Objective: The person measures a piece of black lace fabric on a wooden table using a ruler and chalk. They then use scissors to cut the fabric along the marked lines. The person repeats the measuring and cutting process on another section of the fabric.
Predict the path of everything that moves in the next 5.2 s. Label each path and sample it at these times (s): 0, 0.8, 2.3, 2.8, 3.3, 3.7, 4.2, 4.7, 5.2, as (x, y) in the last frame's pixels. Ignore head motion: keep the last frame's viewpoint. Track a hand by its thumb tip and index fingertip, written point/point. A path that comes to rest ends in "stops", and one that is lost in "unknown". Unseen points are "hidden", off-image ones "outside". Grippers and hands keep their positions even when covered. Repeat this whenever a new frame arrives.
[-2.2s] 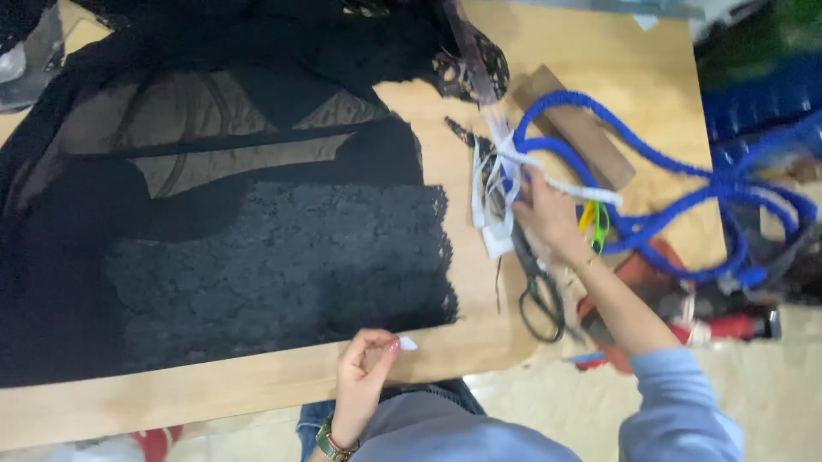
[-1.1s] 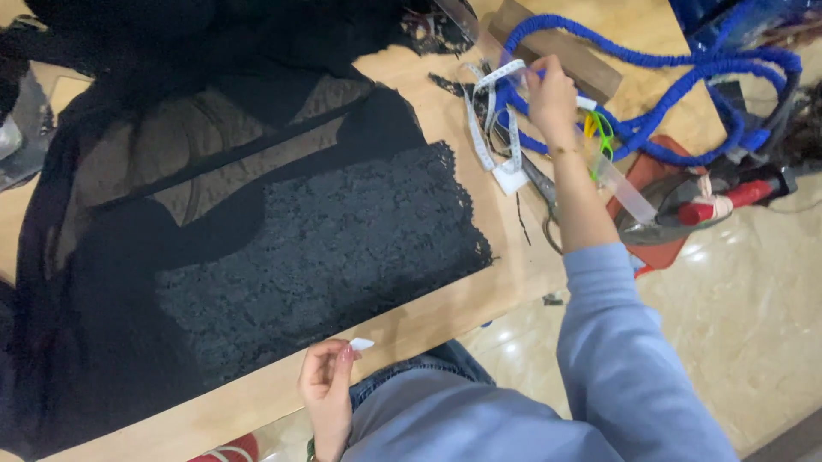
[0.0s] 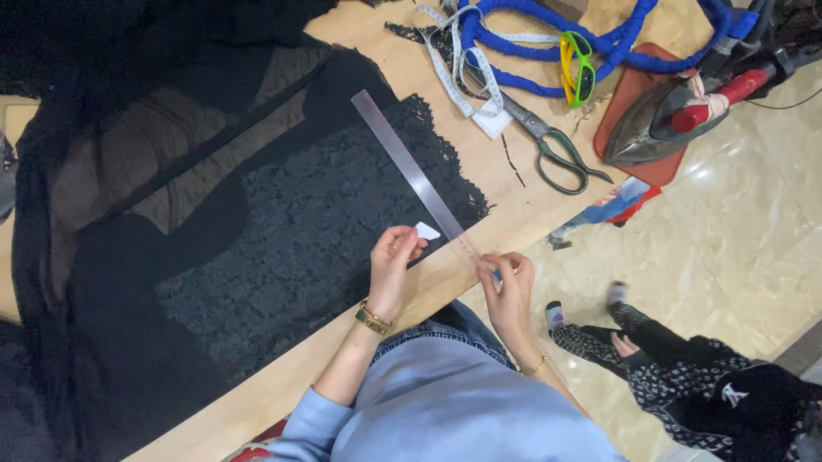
clear plastic ruler: (452, 231) (445, 225) (445, 225) (445, 225) (454, 225) (454, 219) (453, 213) (449, 203) (457, 211)
small white tailor's chalk: (426, 231) (434, 212) (381, 179) (429, 173) (504, 289) (495, 295) (499, 291) (503, 290) (445, 136)
green and yellow sunglasses: (577, 68) (573, 68) hidden hidden (665, 397) hidden hidden hidden hidden
left hand: (415, 232)/(415, 231) (422, 211)/(423, 211) (369, 184)/(373, 185) (419, 172)/(420, 171) (417, 165)/(385, 127) (430, 158)/(403, 117) stops
right hand: (480, 272)/(484, 258) (566, 94)/(596, 82) unknown

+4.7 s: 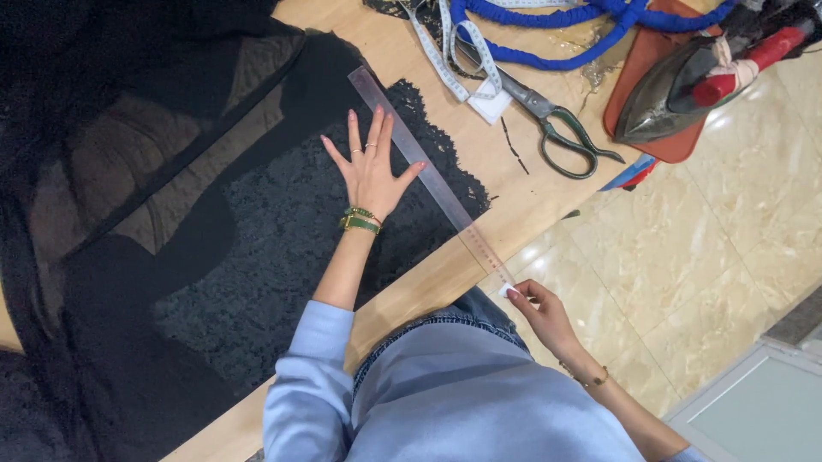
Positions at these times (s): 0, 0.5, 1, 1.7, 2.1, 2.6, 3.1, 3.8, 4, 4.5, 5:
clear plastic ruler: (446, 200) (454, 215) (448, 212) (448, 210) (461, 217) (465, 224) (469, 227) (459, 213) (455, 202) (456, 207) (469, 223)
small white tailor's chalk: (506, 290) (435, 136) (386, 94) (373, 41) (492, 217) (476, 224) (486, 220) (519, 264) (499, 241) (509, 254) (518, 266)
left hand: (423, 161)/(389, 115) (421, 162)/(386, 117) (420, 167)/(380, 112) (427, 166)/(381, 110) (454, 202)/(433, 174) (462, 220)/(436, 183) (465, 222)/(438, 184) (468, 223)/(449, 195) (466, 226)/(450, 198) (467, 229)/(450, 196) (474, 225)/(451, 190)
right hand: (507, 294)/(509, 297) (441, 141)/(439, 143) (389, 89)/(389, 85) (382, 26)/(380, 32) (495, 220)/(497, 198) (479, 225)/(475, 221) (494, 221)/(484, 218) (518, 265)/(518, 258) (499, 245)/(501, 240) (482, 226)/(480, 225) (527, 274)/(527, 272)

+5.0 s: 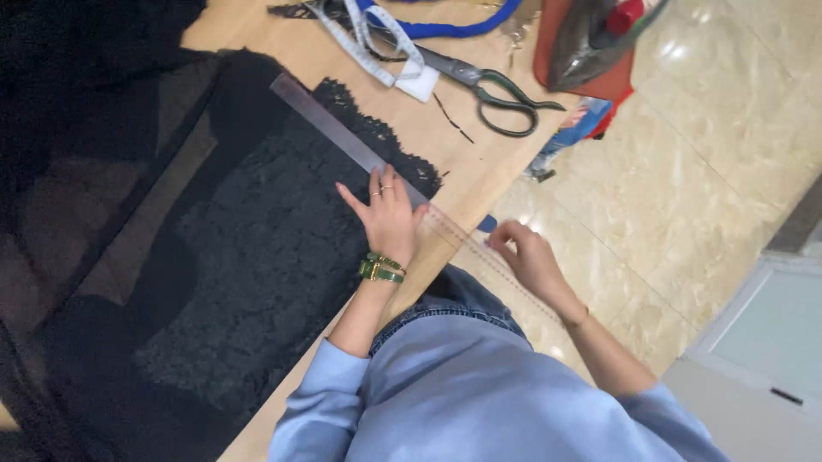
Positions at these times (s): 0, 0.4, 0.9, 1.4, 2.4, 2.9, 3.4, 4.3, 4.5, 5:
clear plastic ruler: (421, 205) (419, 148) (472, 106) (453, 113) (404, 192) (406, 194) stops
small white tailor's chalk: (480, 237) (490, 244) (512, 230) (503, 231) (460, 258) (461, 260) (448, 197) (420, 199) (463, 222) (466, 263)
black lace fabric piece: (276, 237) (276, 237) (281, 250) (275, 252) (263, 272) stops
left hand: (429, 206)/(396, 178) (374, 152)/(367, 138) (397, 148)/(406, 139) (373, 165)/(372, 162) (350, 147)/(317, 123) (365, 147)/(318, 120) (364, 151)/(315, 123) (378, 169)/(318, 122) (378, 170)/(317, 121) (380, 177)/(336, 143)
right hand: (490, 242)/(491, 240) (495, 244)/(493, 244) (522, 227)/(520, 229) (509, 228)/(509, 230) (462, 256)/(466, 256) (464, 254)/(466, 259) (454, 192)/(454, 191) (420, 193)/(419, 195) (466, 222)/(459, 217) (468, 263)/(468, 262)

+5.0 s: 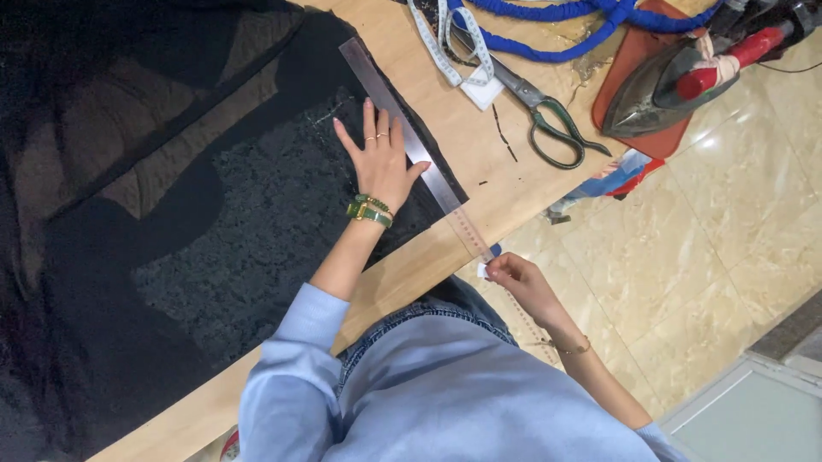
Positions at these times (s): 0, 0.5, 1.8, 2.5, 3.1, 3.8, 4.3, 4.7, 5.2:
clear plastic ruler: (443, 193) (444, 195) (440, 193) (465, 143) (495, 88) (509, 80) (507, 56) (519, 2) (509, 52)
small white tailor's chalk: (483, 269) (480, 268) (416, 114) (506, 257) (535, 231) (543, 217) (541, 157) (552, 66) (516, 109)
black lace fabric piece: (285, 218) (285, 218) (285, 218) (285, 218) (296, 228) (306, 217) (301, 217) stops
left hand: (426, 163)/(396, 119) (426, 167)/(395, 118) (434, 182)/(395, 116) (366, 219)/(340, 202) (400, 175)/(375, 162) (455, 171)/(446, 150) (444, 222)/(436, 209) (465, 214)/(454, 199) (422, 183)/(420, 187)
right hand: (485, 270)/(485, 269) (484, 270)/(483, 269) (424, 118)/(427, 120) (514, 257)/(512, 261) (542, 234)/(541, 239) (551, 217)/(551, 222) (551, 153)/(551, 158) (559, 66)/(561, 72) (526, 106)/(530, 104)

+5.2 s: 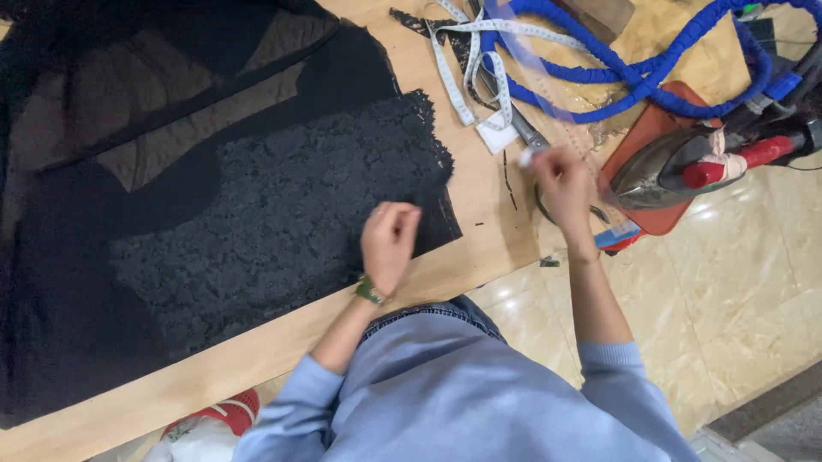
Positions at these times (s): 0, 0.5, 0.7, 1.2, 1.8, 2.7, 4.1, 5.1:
small white tailor's chalk: (527, 158) (521, 189) stops
large tailor's scissors: (536, 141) (536, 141) (536, 141) (536, 141) (554, 171) (643, 195) (376, 313) (372, 303)
left hand: (421, 212)/(418, 215) (451, 260)/(452, 251) (437, 292)/(442, 283) (390, 323)/(392, 312) (408, 314)/(412, 302) (395, 306)/(398, 294) (205, 372)/(200, 364) (213, 361)/(202, 349)
right hand: (537, 157)/(541, 156) (546, 192)/(554, 176) (563, 213)/(569, 185) (579, 207)/(582, 192) (566, 194)/(571, 189) (634, 241)/(648, 239) (385, 326)/(401, 298) (385, 313)/(405, 297)

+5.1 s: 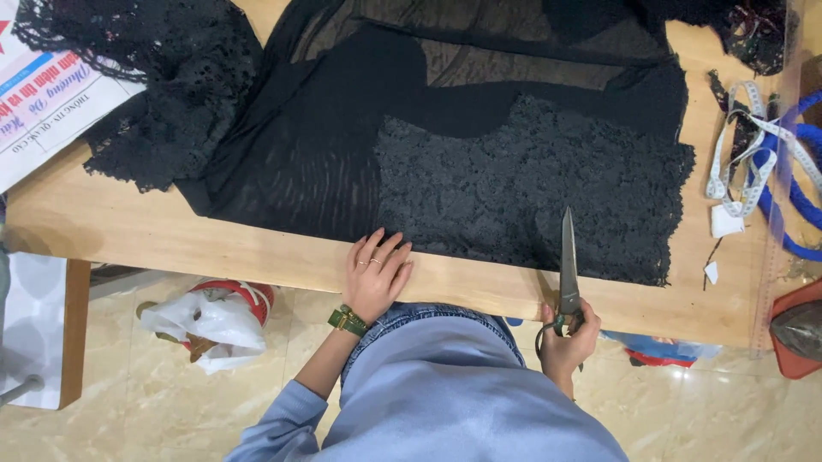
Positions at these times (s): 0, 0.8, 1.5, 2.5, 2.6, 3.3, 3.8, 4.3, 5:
large tailor's scissors: (569, 293) (567, 289) (711, 312) (773, 295) (774, 294) (779, 245) (766, 225) (769, 195) (777, 198)
left hand: (411, 261)/(411, 246) (410, 261)/(408, 245) (413, 259)/(404, 245) (508, 280)/(502, 279) (512, 278)/(507, 278) (518, 276)/(518, 273) (515, 272)/(517, 271) (518, 272)/(518, 271) (524, 270)/(523, 269)
right hand: (546, 305)/(582, 302) (547, 303)/(580, 301) (677, 315)/(709, 315) (745, 319)/(781, 298) (744, 321)/(783, 299) (749, 275)/(790, 247) (742, 262)/(777, 231) (744, 232)/(783, 205) (756, 273)/(763, 276)

